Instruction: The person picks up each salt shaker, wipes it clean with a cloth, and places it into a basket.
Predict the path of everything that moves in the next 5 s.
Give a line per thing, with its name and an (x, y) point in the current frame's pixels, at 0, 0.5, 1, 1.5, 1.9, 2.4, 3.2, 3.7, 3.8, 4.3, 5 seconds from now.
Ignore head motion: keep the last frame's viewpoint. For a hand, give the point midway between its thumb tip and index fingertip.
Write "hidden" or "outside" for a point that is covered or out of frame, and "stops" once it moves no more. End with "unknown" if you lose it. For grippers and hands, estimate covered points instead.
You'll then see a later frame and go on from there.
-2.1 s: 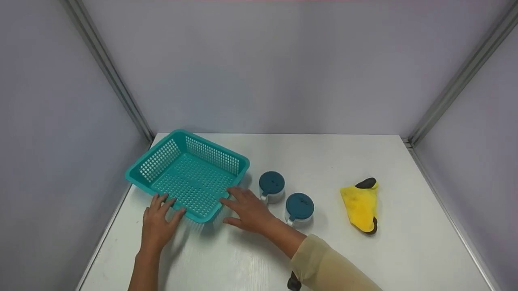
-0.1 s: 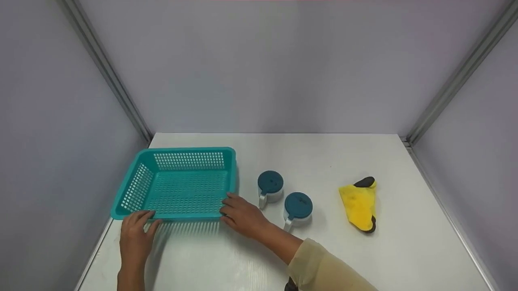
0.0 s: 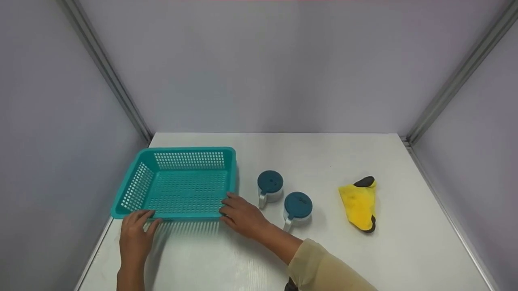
yellow and dark gray cloth: (359, 204) (359, 204) (359, 204) (359, 204) (359, 204) (359, 204) (359, 204) (360, 194) stops
left hand: (155, 217) (153, 216) (159, 211) (196, 200) (222, 198) (242, 196) (258, 196) (263, 194) (265, 196) (284, 214) (289, 219)
right hand: (219, 214) (218, 215) (222, 211) (247, 195) (273, 187) (314, 179) (349, 193) stops

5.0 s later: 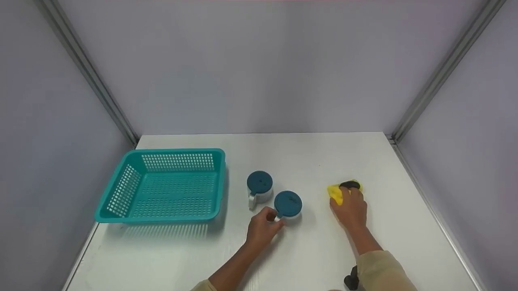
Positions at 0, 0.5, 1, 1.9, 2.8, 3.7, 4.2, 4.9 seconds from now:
clear salt shaker with teal lid and white handle: (288, 207) (286, 206) (286, 206) (286, 205) (286, 206) (286, 204) (283, 201) (275, 197)
yellow and dark gray cloth: (344, 192) (344, 193) (342, 194) (339, 196) (337, 197) (332, 199) (324, 199) (316, 199)
left hand: (280, 219) (273, 211) (273, 209) (272, 209) (272, 208) (272, 205) (268, 202) (260, 198)
right hand: (335, 194) (335, 191) (335, 195) (335, 195) (336, 192) (328, 196) (319, 193) (309, 194)

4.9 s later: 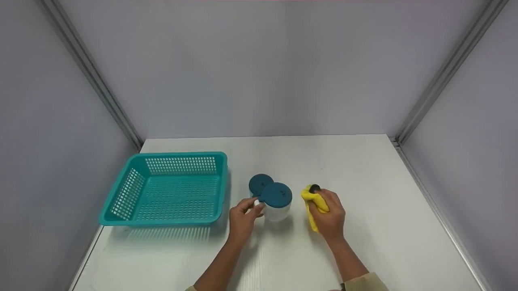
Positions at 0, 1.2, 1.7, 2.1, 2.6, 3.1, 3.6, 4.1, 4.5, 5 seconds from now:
clear salt shaker with teal lid and white handle: (277, 200) (270, 199) (270, 194) (273, 191) stops
yellow and dark gray cloth: (315, 202) (291, 207) (285, 209) (279, 214) (273, 219) (269, 222) (269, 226) (273, 222) (274, 217) (271, 215)
right hand: (311, 197) (288, 205) (282, 209) (276, 217) (269, 224) (265, 226) (265, 229) (269, 223) (270, 219) (265, 219)

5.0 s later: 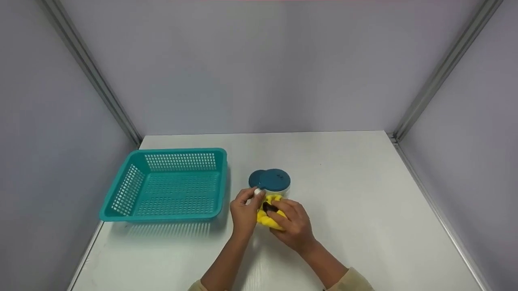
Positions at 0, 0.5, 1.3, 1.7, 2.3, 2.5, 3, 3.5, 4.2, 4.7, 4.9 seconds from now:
clear salt shaker with teal lid and white handle: (274, 184) (275, 183) (275, 185) (272, 185) (269, 186) (267, 185) (265, 184) stops
yellow and dark gray cloth: (271, 211) (270, 215) (269, 214) (268, 218) (275, 212) (277, 208) (284, 204) (287, 199) (269, 211) (273, 212) (277, 210)
left hand: (260, 190) (260, 188) (260, 191) (257, 191) (253, 191) (252, 191) (250, 190) stops
right hand: (265, 215) (265, 219) (265, 217) (265, 221) (272, 212) (274, 210) (282, 204) (281, 199) (264, 214) (269, 215) (274, 211)

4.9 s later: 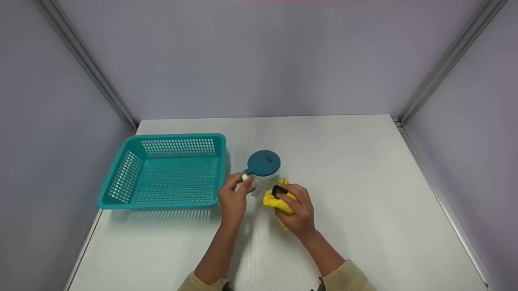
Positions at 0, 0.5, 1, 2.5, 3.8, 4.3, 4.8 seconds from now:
clear salt shaker with teal lid and white handle: (265, 169) (268, 170) (265, 170) (270, 175) (272, 178) stops
yellow and dark gray cloth: (278, 198) (287, 186) (281, 194) (296, 181) stops
right hand: (275, 198) (284, 186) (277, 194) (292, 182) stops

